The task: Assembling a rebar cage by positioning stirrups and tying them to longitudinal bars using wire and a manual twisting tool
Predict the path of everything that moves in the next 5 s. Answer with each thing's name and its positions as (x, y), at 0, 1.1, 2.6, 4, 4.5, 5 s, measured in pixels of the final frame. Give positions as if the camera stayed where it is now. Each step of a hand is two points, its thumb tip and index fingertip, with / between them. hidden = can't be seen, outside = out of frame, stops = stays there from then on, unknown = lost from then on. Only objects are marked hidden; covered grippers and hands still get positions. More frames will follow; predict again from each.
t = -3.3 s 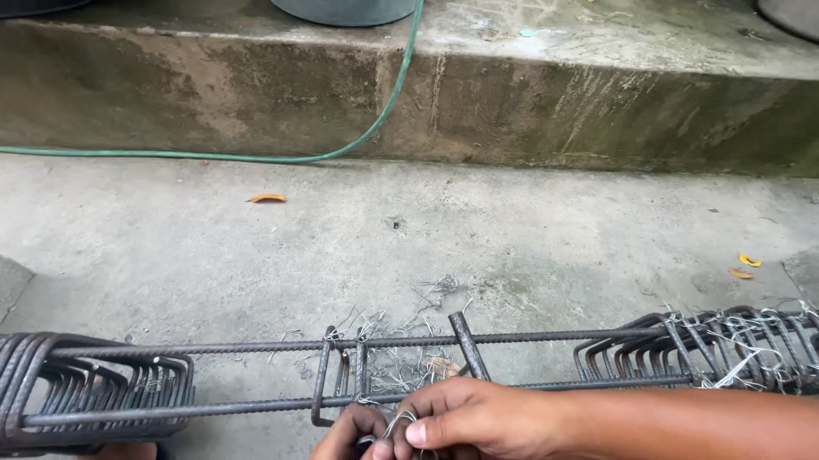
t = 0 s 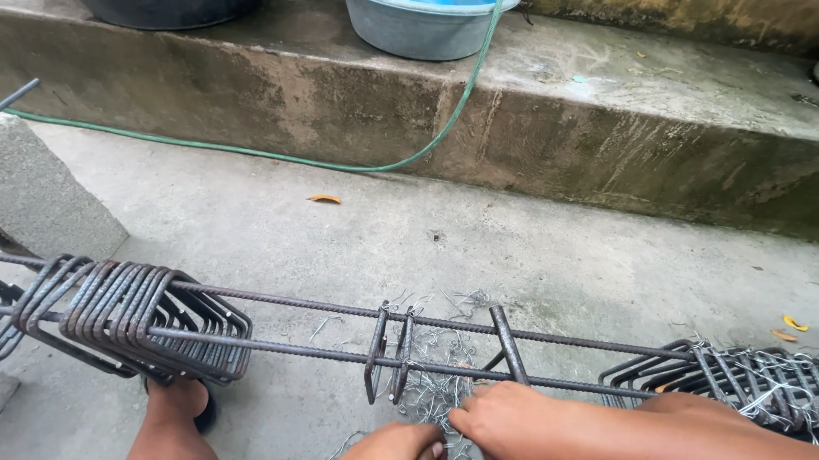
short piece of tie wire: hidden (451, 424) (441, 369) (388, 368) (401, 373) (397, 375)
left hand: (439, 445)/(434, 455) (397, 424)/(394, 429) (433, 382)/(431, 385) (379, 378)/(381, 398) (391, 394)/(384, 407) (388, 390)/(385, 410)
right hand: (481, 439)/(474, 426) (483, 428)/(490, 417) (459, 382)/(468, 372) (536, 343)/(530, 339) (520, 367)/(484, 361) (496, 340)/(482, 337)

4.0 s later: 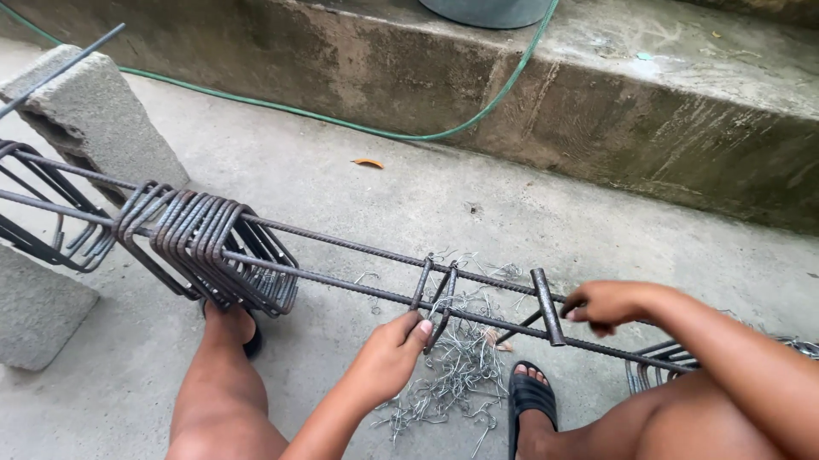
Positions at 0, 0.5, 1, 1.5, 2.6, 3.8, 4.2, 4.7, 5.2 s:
T-handled steel wire twisting tool: (537, 316) (524, 323) (532, 315) outside (379, 414) (404, 375) (380, 358) (378, 382) (384, 377)
short piece of tie wire: (433, 318) (444, 324) (439, 326) (389, 348) (343, 365) (366, 384) stops
left hand: (424, 325)/(423, 345) (434, 340)/(426, 353) (431, 336)/(426, 355) (383, 354)/(376, 356) (335, 371)/(332, 380) (365, 391)/(376, 402) (367, 392)/(378, 405) (367, 395)/(371, 402) (364, 395)/(371, 402)
right hand: (572, 318)/(566, 316) (554, 337)/(518, 330) (534, 308)/(520, 305) (491, 419)/(512, 399) (410, 414)/(416, 414) (437, 398)/(446, 408) (418, 386)/(428, 389) (416, 402)/(429, 404) (421, 403)/(431, 404)

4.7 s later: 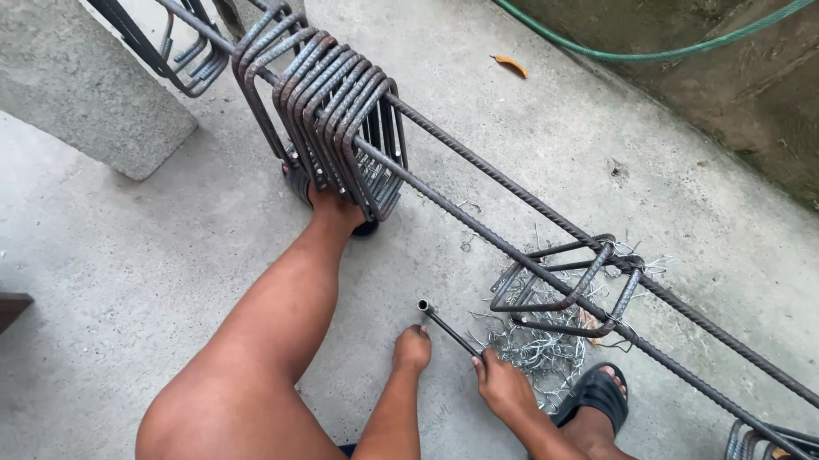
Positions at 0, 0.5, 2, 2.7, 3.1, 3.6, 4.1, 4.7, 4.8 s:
T-handled steel wire twisting tool: (457, 337) (463, 334) (466, 333) (465, 343) (463, 348) (494, 336) (476, 331) (468, 341) (465, 342)
right hand: (477, 361)/(489, 368) (481, 364)/(490, 368) (484, 366)/(492, 373) (483, 373)/(494, 375) (485, 374)/(496, 377) (509, 372)/(513, 377) (492, 367)/(497, 374) (487, 374)/(496, 376) (487, 374)/(496, 377)

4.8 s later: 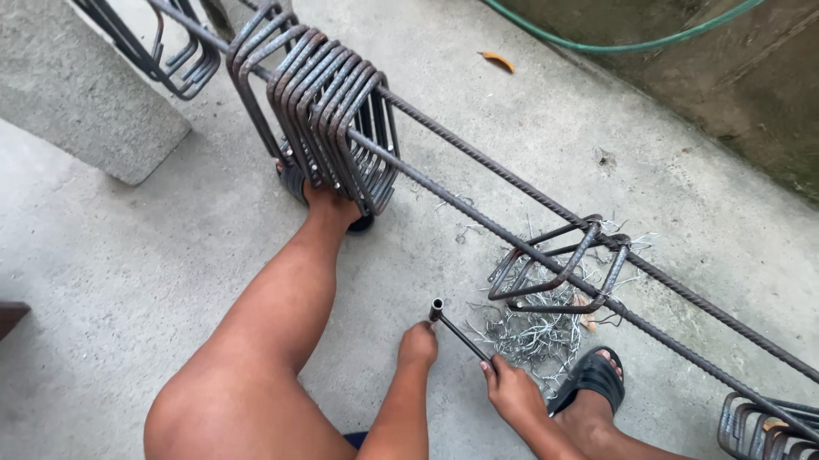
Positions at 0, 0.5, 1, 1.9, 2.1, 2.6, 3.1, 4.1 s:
T-handled steel wire twisting tool: (463, 337) (481, 321) (490, 330) (493, 368) (509, 418) outside (743, 303) (699, 275)
short piece of tie wire: (431, 323) (434, 318) (410, 303) (428, 328) (425, 327) (565, 377) (681, 304) (547, 303)
left hand: (431, 327)/(432, 330) (432, 324)/(434, 333) (411, 309)/(418, 308) (428, 340)/(435, 330) (427, 340)/(436, 332) (588, 412)/(600, 392) (716, 349)/(732, 327) (577, 343)/(595, 339)
right hand: (486, 367)/(495, 370) (498, 355)/(504, 364) (510, 364)/(517, 363) (522, 387)/(530, 384) (564, 434)/(574, 425) (788, 391)/(728, 409) (727, 375)/(712, 368) (684, 304)/(680, 321)

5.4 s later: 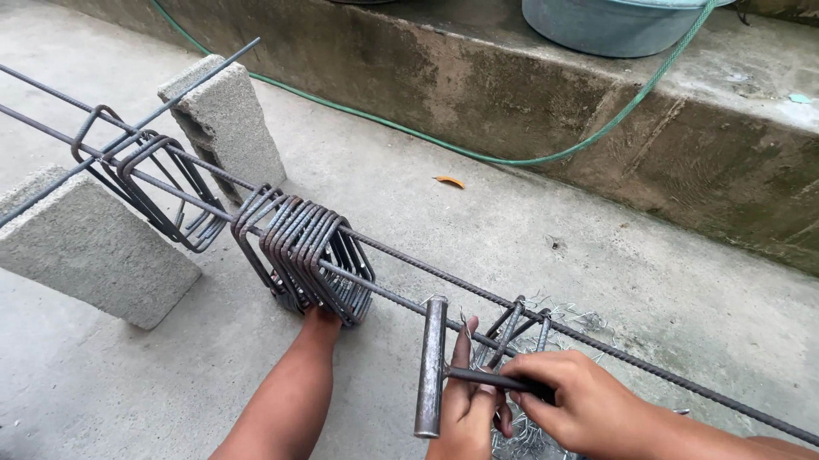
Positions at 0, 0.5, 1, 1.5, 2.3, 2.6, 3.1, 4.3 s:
T-handled steel wire twisting tool: (493, 379) (517, 367) (507, 373) (562, 321) (537, 393) (531, 382) (516, 375) (497, 334)
short piece of tie wire: (471, 340) (486, 338) (477, 342) (515, 407) (523, 399) (526, 396) (513, 394) (542, 421)
left hand: (489, 384)/(468, 322) (488, 395)/(484, 331) (485, 375)/(505, 358) (516, 400)/(528, 393) (524, 422)/(521, 419) (516, 413)/(511, 411) (507, 403)/(507, 406) (540, 439)/(545, 431)
right hand: (527, 402)/(498, 399) (561, 375)/(534, 354) (521, 401)/(515, 400) (559, 353)/(550, 351) (565, 415)/(574, 424) (551, 406)/(561, 414) (536, 404)/(553, 413) (510, 355)/(512, 369)

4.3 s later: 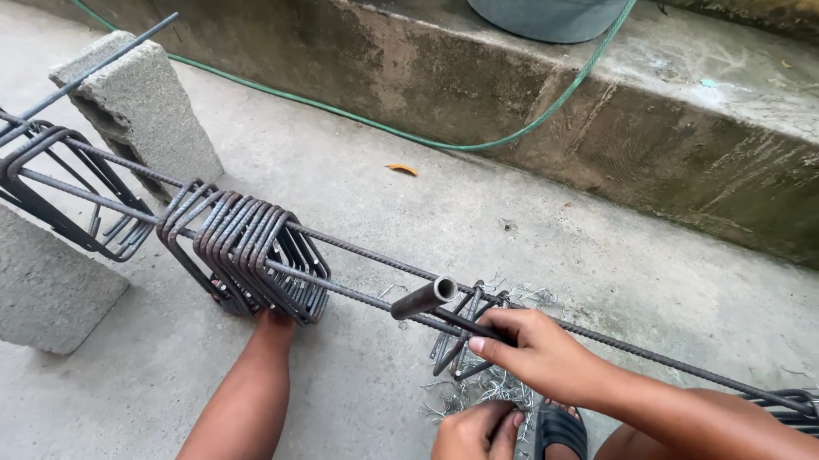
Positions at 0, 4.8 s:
T-handled steel wire twisting tool: (466, 325) (501, 424)
right hand: (480, 345)/(482, 359) (544, 433)/(507, 420)

